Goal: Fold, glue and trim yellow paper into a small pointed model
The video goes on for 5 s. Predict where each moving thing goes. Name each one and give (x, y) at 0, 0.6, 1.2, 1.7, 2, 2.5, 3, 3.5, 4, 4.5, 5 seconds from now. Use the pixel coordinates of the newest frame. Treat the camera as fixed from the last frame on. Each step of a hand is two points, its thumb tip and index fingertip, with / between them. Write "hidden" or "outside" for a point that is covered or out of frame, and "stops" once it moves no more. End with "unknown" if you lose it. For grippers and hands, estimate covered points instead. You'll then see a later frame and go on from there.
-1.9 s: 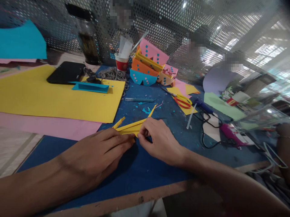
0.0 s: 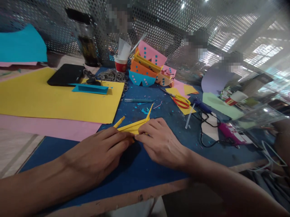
right hand: (142, 137)/(136, 141) (145, 141)/(139, 143) (140, 133)/(140, 136) (139, 133)/(143, 139) (140, 134)/(144, 139) (141, 135)/(143, 137) (144, 132)/(140, 132) (143, 137)/(138, 140) (143, 143)/(141, 144) (146, 140)/(138, 141) (143, 139)/(136, 140)

